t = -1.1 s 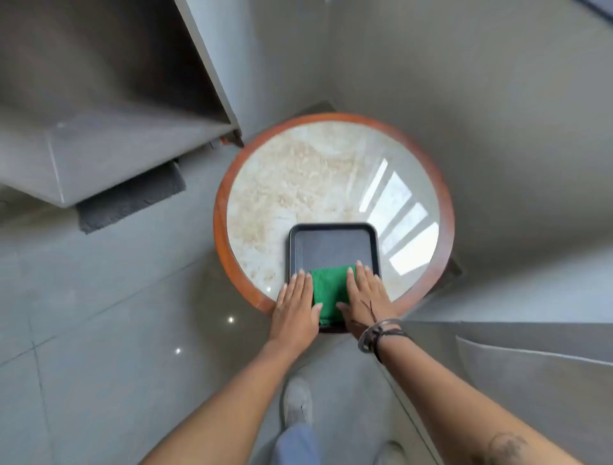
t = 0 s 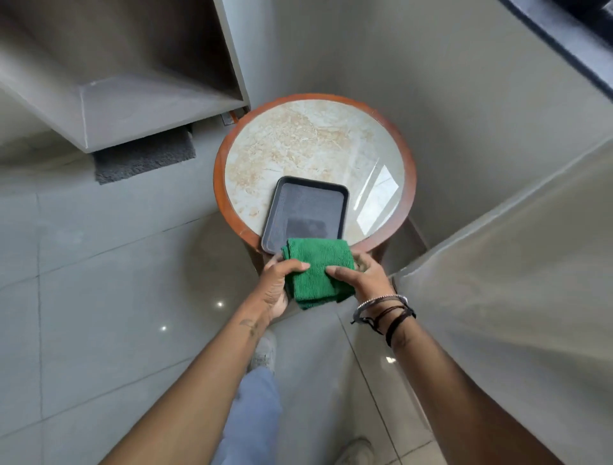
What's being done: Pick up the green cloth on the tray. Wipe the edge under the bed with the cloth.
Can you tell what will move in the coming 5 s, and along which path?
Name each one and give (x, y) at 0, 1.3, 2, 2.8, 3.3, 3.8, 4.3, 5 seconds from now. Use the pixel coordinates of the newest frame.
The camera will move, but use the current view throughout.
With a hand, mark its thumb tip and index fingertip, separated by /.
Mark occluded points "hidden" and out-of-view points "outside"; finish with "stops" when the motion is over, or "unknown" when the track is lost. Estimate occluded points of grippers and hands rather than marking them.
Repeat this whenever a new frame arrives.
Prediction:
folded green cloth: (320, 271) (385, 345) (399, 380) (400, 387) (406, 397) (394, 363) (399, 387) (395, 366)
left hand: (311, 275)/(313, 259) (380, 336)/(387, 336) (393, 367)/(402, 364) (388, 367)/(408, 378) (389, 372)/(412, 386) (391, 356)/(397, 356) (406, 382)/(409, 379) (407, 365)/(392, 356)
right hand: (329, 278)/(335, 263) (405, 356)/(412, 329) (413, 358)/(407, 332) (413, 363)/(413, 337) (409, 362)/(413, 337) (419, 368)/(414, 342) stops

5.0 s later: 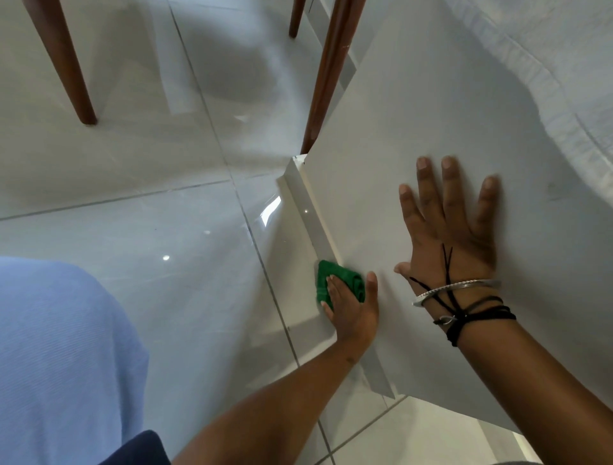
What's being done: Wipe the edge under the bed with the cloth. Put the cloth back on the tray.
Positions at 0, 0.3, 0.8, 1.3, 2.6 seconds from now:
folded green cloth: (340, 285) (328, 272) (361, 337) (347, 309) outside
left hand: (366, 274)/(334, 273) (348, 258)/(333, 265) (372, 343)/(352, 330) (322, 302)/(333, 292) outside
right hand: (409, 252)/(406, 181) (404, 254)/(406, 181) (389, 244)/(400, 174) (346, 232)/(358, 191) outside

